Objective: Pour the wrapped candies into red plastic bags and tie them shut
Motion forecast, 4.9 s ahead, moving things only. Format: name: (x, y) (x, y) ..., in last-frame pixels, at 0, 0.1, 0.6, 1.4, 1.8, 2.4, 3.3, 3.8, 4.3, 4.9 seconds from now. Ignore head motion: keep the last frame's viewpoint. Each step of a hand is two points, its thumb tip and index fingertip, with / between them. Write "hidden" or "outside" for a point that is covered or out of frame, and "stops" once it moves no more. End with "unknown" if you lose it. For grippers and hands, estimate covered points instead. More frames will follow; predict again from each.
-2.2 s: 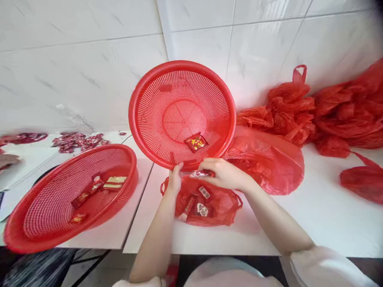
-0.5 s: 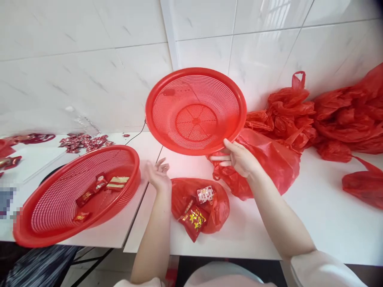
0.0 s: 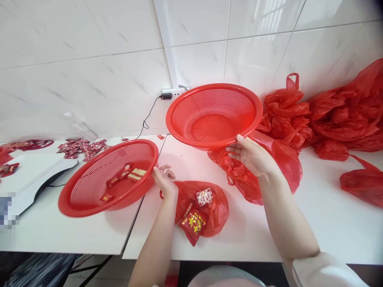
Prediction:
red plastic colander basket: (214, 116) (213, 115) (193, 124) (97, 164) (93, 189) (96, 185) stops
red plastic colander basket: (110, 178) (128, 165) (155, 154) (190, 141) stops
small red plastic bag: (199, 208) (199, 208) (199, 208) (199, 208) (199, 208) (199, 208) (204, 192) (229, 181) (224, 187) (221, 181)
large red plastic bag: (263, 167) (263, 167) (263, 167) (263, 167) (263, 167) (287, 152) (289, 168) stops
left hand: (154, 167)/(159, 168) (161, 167)/(167, 169) (152, 160)/(164, 173) (105, 203)/(101, 204) (107, 212)/(101, 212) (129, 210)/(118, 208) (161, 182)/(159, 183) (194, 160)/(197, 132) (231, 161)/(229, 173) (206, 142)/(224, 143)
right hand: (237, 134)/(232, 141) (238, 134)/(233, 141) (236, 141)/(229, 147) (233, 149)/(229, 149) (212, 190)/(195, 186) (237, 156)/(231, 154) (251, 150)/(246, 153) (271, 125)/(255, 129) (234, 159)/(222, 147) (248, 136)/(250, 134)

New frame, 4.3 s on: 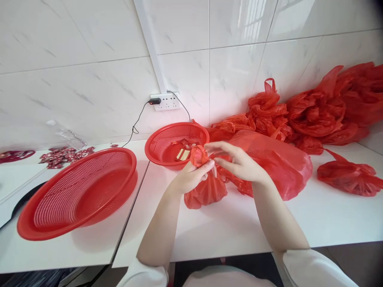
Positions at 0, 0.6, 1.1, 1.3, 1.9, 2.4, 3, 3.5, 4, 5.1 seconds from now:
small red plastic bag: (205, 183) (202, 178) (200, 170) (199, 173) (196, 173) (201, 175) (199, 179) (196, 164) (206, 179) hidden
left hand: (214, 160)/(214, 171) (191, 144)/(209, 144) (192, 144)/(207, 152) (198, 147)/(212, 157) (185, 148)/(200, 151) (190, 152)/(206, 155) (196, 152)/(209, 158) (182, 145)/(197, 146) (192, 160)/(192, 169) (195, 155)/(206, 162)
right hand: (217, 158)/(205, 148) (229, 136)/(230, 134) (220, 162)/(214, 160) (216, 171)/(200, 146) (206, 173)/(197, 149) (207, 163)/(212, 159) (208, 155)/(204, 156) (234, 143)/(235, 137) (239, 155)/(232, 160) unknown

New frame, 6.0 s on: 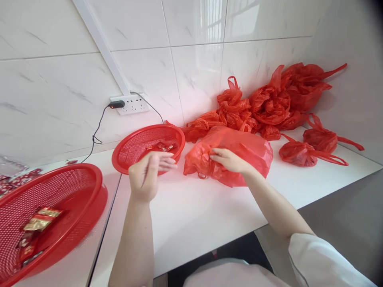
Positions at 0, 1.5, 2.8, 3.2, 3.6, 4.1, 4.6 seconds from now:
red plastic colander basket: (148, 148) (148, 148) (148, 148) (148, 148) (148, 148) (149, 151) (146, 136)
small red plastic bag: (199, 161) (170, 166) (166, 196) (175, 201) (181, 199) (176, 206) (176, 206)
left hand: (157, 159)/(169, 155) (157, 169)/(155, 163) (168, 189)/(171, 192) unknown
right hand: (209, 157)/(208, 162) (184, 159)/(181, 155) unknown

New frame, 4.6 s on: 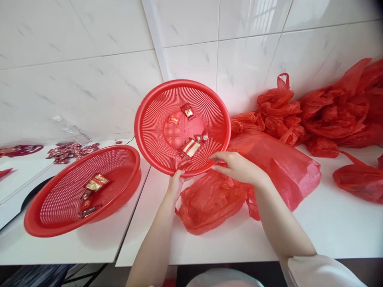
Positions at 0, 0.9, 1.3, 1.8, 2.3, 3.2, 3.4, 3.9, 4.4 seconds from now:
red plastic colander basket: (183, 128) (194, 130) (195, 129) (201, 128) (191, 130) (195, 129) (201, 128) (192, 128) (190, 128)
dark red and gold candy packet: (188, 112) (188, 112) (188, 112) (188, 112) (188, 112) (188, 112) (206, 152) (192, 173) (195, 173)
small red and orange candy: (174, 120) (195, 171) (197, 164) (200, 164) (193, 169) (196, 206) stops
silver and red candy packet: hidden hidden (215, 168) (207, 198) stops
left hand: (185, 170)/(187, 166) (190, 173)/(195, 169) (190, 174)/(194, 170) (192, 175)/(194, 168) (188, 172)/(192, 167) (190, 173)/(194, 169) (192, 175)/(194, 169) (188, 172)/(191, 168) (185, 171)/(187, 165)
right hand: (214, 166)/(208, 160) (203, 166)/(205, 168) (205, 159)/(220, 163) (200, 171)/(201, 161) (197, 170)/(193, 169) (202, 167)/(202, 164) (202, 168)/(203, 152) (197, 180)/(191, 169) (203, 176)/(202, 173)

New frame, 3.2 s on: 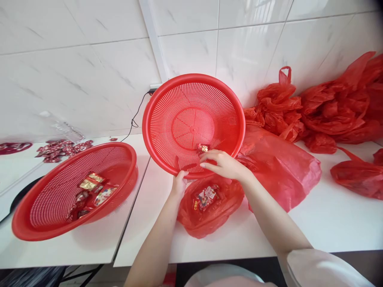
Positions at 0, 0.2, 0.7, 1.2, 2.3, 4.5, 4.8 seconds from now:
red plastic colander basket: (194, 126) (200, 125) (190, 125) (189, 125) (184, 107) (62, 213) (62, 213)
dark red and gold candy packet: (203, 148) (206, 149) (191, 171) (194, 172) hidden hidden hidden
left hand: (189, 172)/(193, 167) (190, 173)/(193, 167) (186, 171)/(190, 166) (184, 169)/(186, 163) (166, 162)/(166, 161) (182, 165)/(181, 167) (182, 199)/(172, 206)
right hand: (201, 165)/(201, 162) (201, 166)/(202, 149) (196, 179)/(190, 167) (203, 175)/(202, 172) (231, 136)/(228, 134) (170, 206)/(163, 205) (233, 172)/(234, 162)

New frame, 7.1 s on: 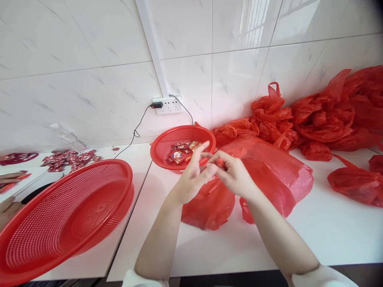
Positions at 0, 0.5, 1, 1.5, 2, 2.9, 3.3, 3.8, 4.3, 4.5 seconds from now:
small red plastic bag: (208, 203) (219, 191) (216, 188) (211, 183) (213, 189) (233, 177) (227, 170) (317, 178) (366, 182) (381, 177)
left hand: (215, 166)/(213, 147) (240, 200)/(236, 172) (211, 155)/(217, 164) (207, 159)/(212, 158) (205, 156)/(207, 168) (193, 153)/(193, 159) (160, 150)/(172, 149) (209, 180)/(216, 177) (207, 168)/(211, 171) (213, 172)/(216, 177)
right hand: (209, 165)/(212, 170) (234, 156)/(228, 167) (234, 159)/(228, 161) (226, 183)/(220, 183) (213, 173)/(203, 151) (236, 143)/(238, 141) (267, 139)/(280, 137) unknown

